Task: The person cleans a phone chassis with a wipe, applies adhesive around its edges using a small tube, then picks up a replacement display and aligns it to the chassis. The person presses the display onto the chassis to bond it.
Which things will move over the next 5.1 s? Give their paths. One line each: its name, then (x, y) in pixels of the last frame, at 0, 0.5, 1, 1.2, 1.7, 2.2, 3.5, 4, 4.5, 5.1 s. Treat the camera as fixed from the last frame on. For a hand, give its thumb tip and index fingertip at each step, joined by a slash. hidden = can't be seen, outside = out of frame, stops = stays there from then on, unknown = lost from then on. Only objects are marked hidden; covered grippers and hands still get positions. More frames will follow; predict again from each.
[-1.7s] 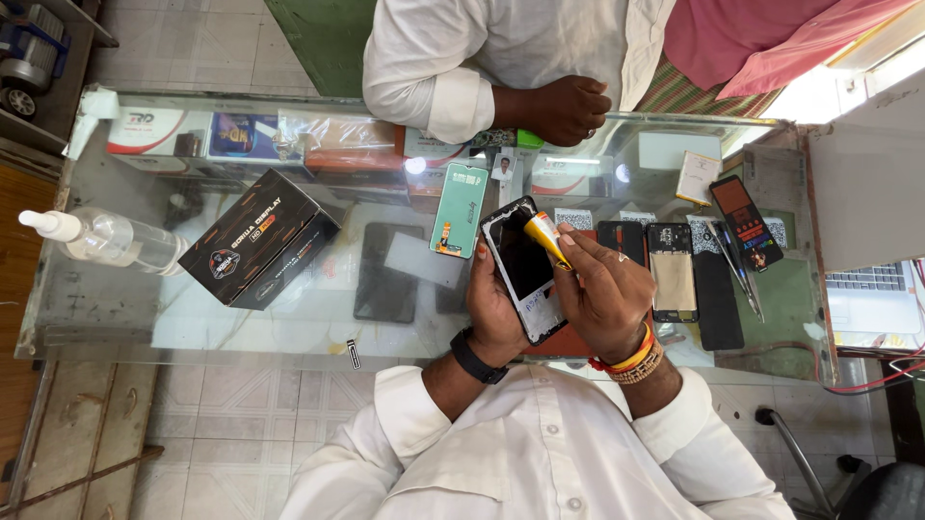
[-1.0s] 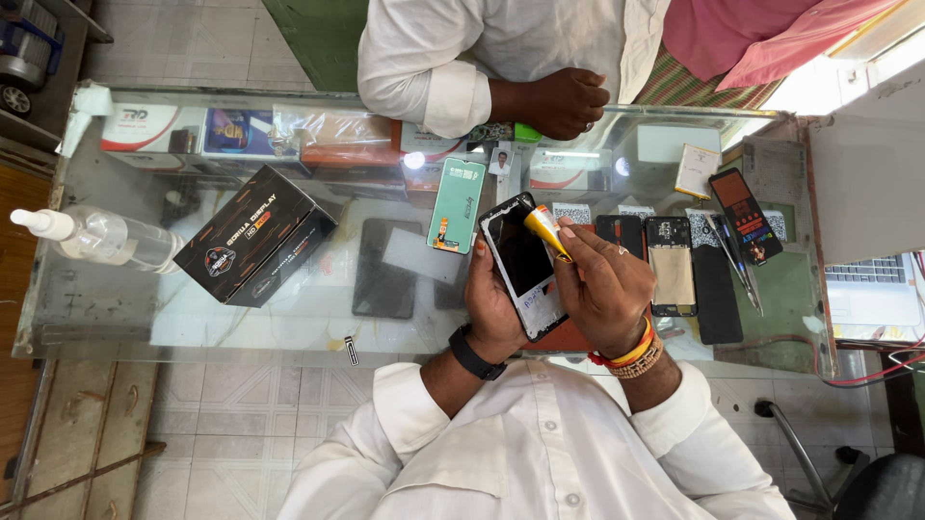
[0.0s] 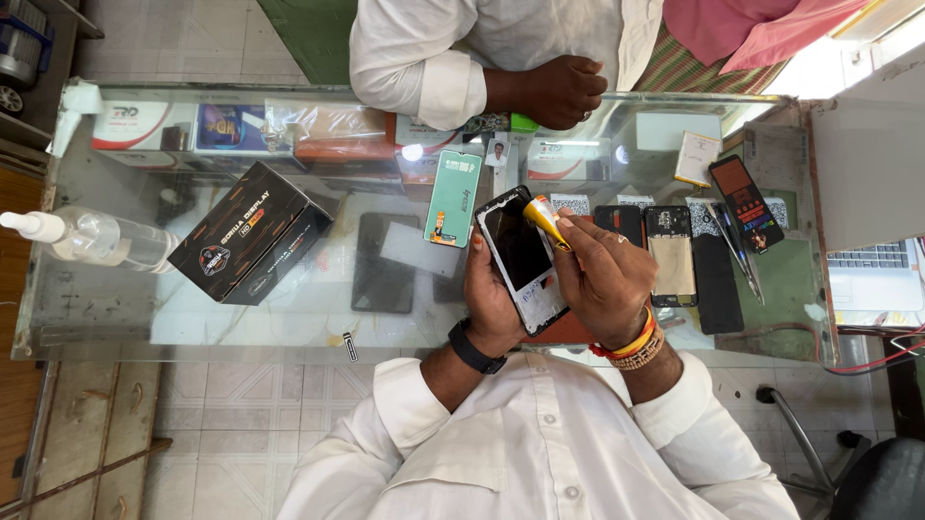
yellow adhesive tube: (548, 222) (547, 225) (546, 224) (544, 225) (539, 230) (532, 239) stops
left hand: (473, 234)/(514, 211) (474, 237)/(509, 211) (472, 240)/(507, 210) (471, 241)/(506, 211) (472, 248)/(502, 214) (472, 253)/(500, 221) (465, 252)/(496, 220) (465, 251)/(496, 219) (465, 249)/(496, 218) (466, 252)/(496, 227)
right hand: (562, 236)/(563, 219) (561, 234)/(564, 221) (562, 235)/(563, 221) (559, 235)/(562, 222) (551, 241)/(553, 229) (543, 247)/(546, 236) (542, 246)/(547, 239) (541, 245)/(545, 239) (540, 246)/(545, 240) (540, 253)/(544, 245)

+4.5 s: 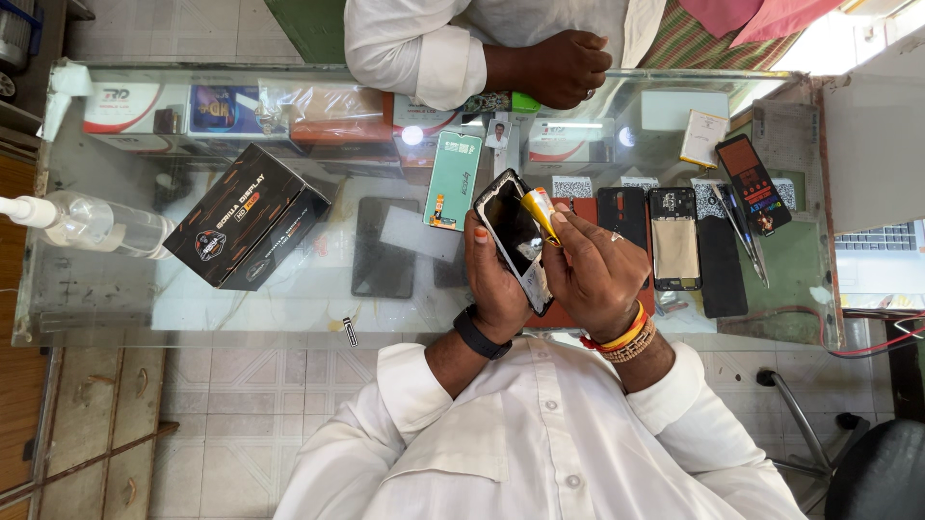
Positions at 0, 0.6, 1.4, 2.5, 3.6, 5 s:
black and silver phone chassis: (515, 241) (514, 244) (509, 241) (504, 236) (496, 231) (490, 229)
yellow adhesive tube: (542, 215) (541, 222) (540, 230) (544, 243) (543, 254) (549, 266)
left hand: (472, 229)/(504, 197) (473, 232)/(504, 206) (469, 229)/(503, 201) (460, 224)/(495, 192) (452, 226)/(480, 183) (442, 225)/(469, 178)
right hand: (551, 225)/(557, 217) (551, 233)/(557, 223) (550, 241)/(556, 231) (554, 251)/(559, 243) (553, 265)/(559, 259) (561, 278)/(563, 271)

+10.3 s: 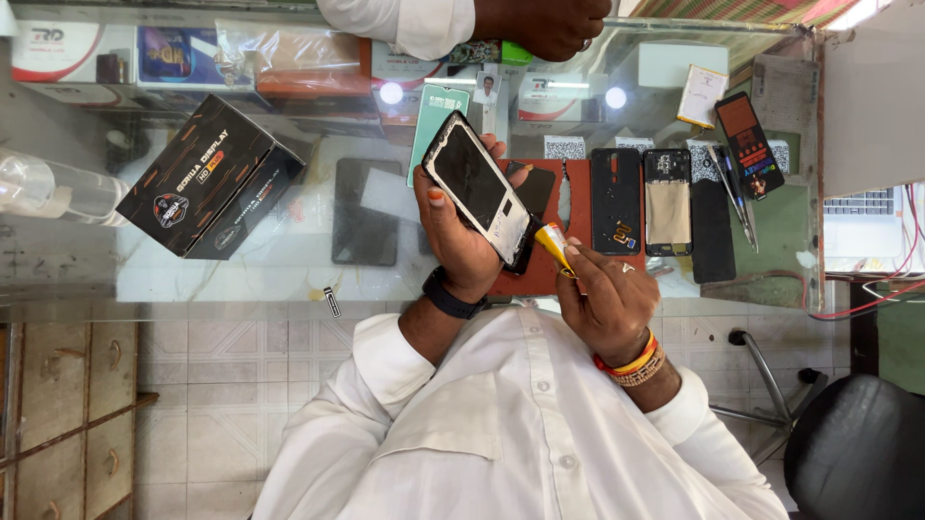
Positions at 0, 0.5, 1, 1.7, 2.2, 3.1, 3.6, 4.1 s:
black and silver phone chassis: (477, 188) (476, 186) (479, 190) (479, 188) (478, 189) (450, 184) (398, 194) (415, 189)
yellow adhesive tube: (554, 246) (553, 244) (556, 245) (556, 248) (556, 249) (608, 256) (641, 260) (651, 312)
left hand: (427, 197)/(451, 137) (428, 196)/(450, 136) (432, 199)/(457, 140) (432, 201)/(456, 142) (433, 204)/(457, 142) (398, 199)/(433, 127) (329, 188)/(408, 136) (365, 137)/(435, 129)
right hand: (569, 257)/(571, 250) (568, 256)/(573, 249) (571, 258)/(574, 249) (572, 260)/(576, 253) (572, 261)/(575, 252) (616, 265)/(618, 245) (657, 261)/(657, 246) (677, 313)/(662, 304)

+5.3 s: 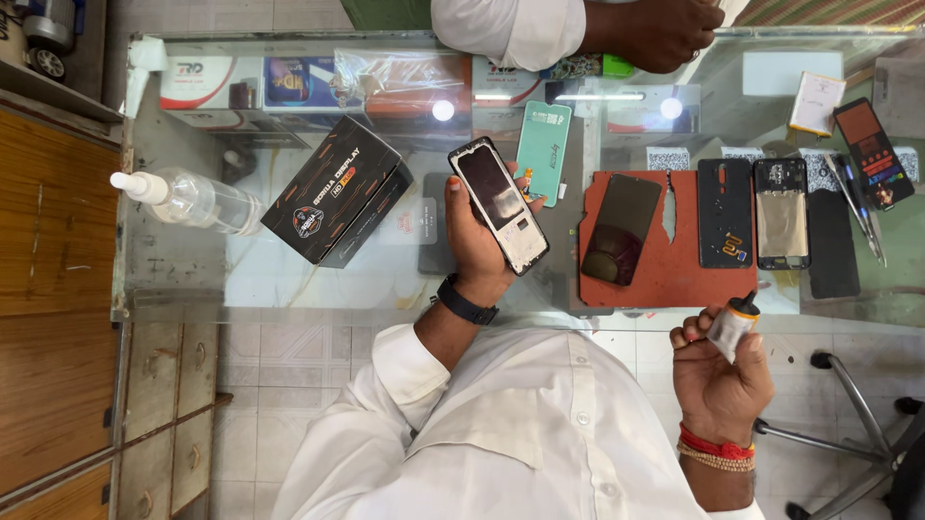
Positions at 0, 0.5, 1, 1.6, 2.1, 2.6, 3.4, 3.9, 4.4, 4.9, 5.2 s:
black and silver phone chassis: (499, 205) (495, 205) (485, 209) (423, 185) (407, 246) (429, 336) (439, 235) (441, 223) (468, 220) (503, 227) (528, 206)
yellow adhesive tube: (731, 326) (725, 337) (729, 346) (749, 400) hidden hidden hidden hidden hidden hidden hidden
replacement display with orange flex cable: (622, 230) (622, 230) (622, 230) (622, 230) (622, 230) (622, 230) (631, 238) (634, 243) (640, 244) (702, 271) (730, 263)
left hand: (451, 181)/(488, 159) (453, 186)/(474, 162) (436, 193)/(465, 169) (374, 176)/(414, 141) (357, 253)/(390, 199) (383, 361)/(393, 302) (397, 245)/(399, 190) (394, 215)/(419, 168) (427, 208)/(451, 170) (456, 202)/(517, 176) (476, 182)/(536, 150)
right hand: (763, 335)/(724, 319) (760, 350)/(721, 324) (754, 357)/(727, 328) (756, 382)/(750, 379) (791, 285)/(810, 288) (756, 276)/(769, 289) (597, 271)/(680, 225) (591, 249)/(683, 214) (614, 255)/(697, 221) (727, 300)/(699, 252) (749, 293)/(727, 237)

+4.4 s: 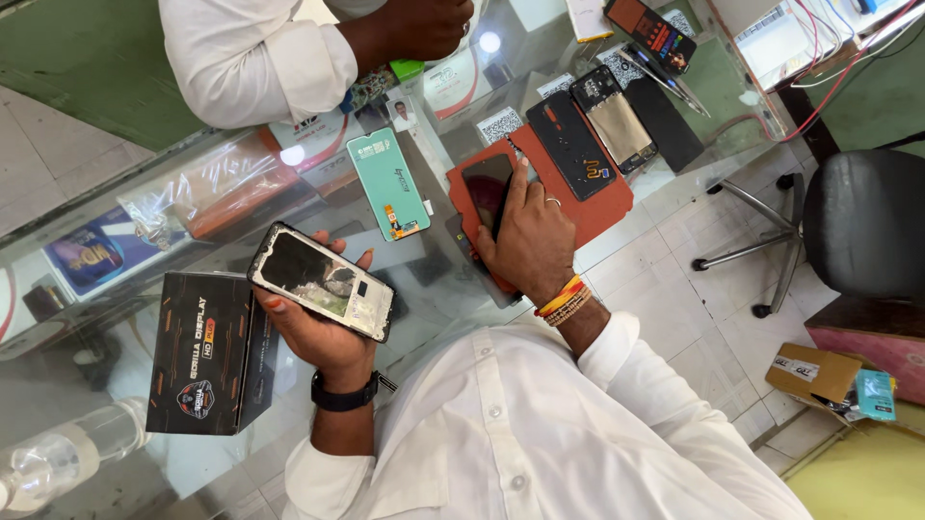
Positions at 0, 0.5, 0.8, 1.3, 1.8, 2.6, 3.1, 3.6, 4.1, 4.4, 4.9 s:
black and silver phone chassis: (322, 282) (358, 270) (366, 239) (370, 247) (417, 250) (434, 239) (450, 230) (451, 222) (452, 224) (462, 231) (473, 230)
replacement display with orange flex cable: (493, 205) (549, 206) (562, 191) (675, 142) (640, 150) (668, 180) (673, 154) (636, 171) (633, 195) (627, 199) (626, 207)
left hand: (268, 302)/(278, 243) (292, 279)/(343, 213) (296, 252)/(342, 182) (318, 277)/(331, 205) (387, 291)/(362, 211) (407, 280)/(369, 199) (421, 259)/(390, 187) (420, 251)/(390, 183) (424, 255)/(391, 184) (436, 268)/(404, 186) (458, 264)/(419, 182)
right hand: (482, 223)/(528, 156) (584, 216)/(542, 185) (592, 204)/(552, 164) (687, 190)/(644, 128) (631, 204)/(634, 129) (651, 232)/(663, 157) (658, 192)/(672, 122) (633, 198)/(632, 143) (628, 233)/(633, 163) (624, 236)/(625, 169) (613, 244)/(626, 172)

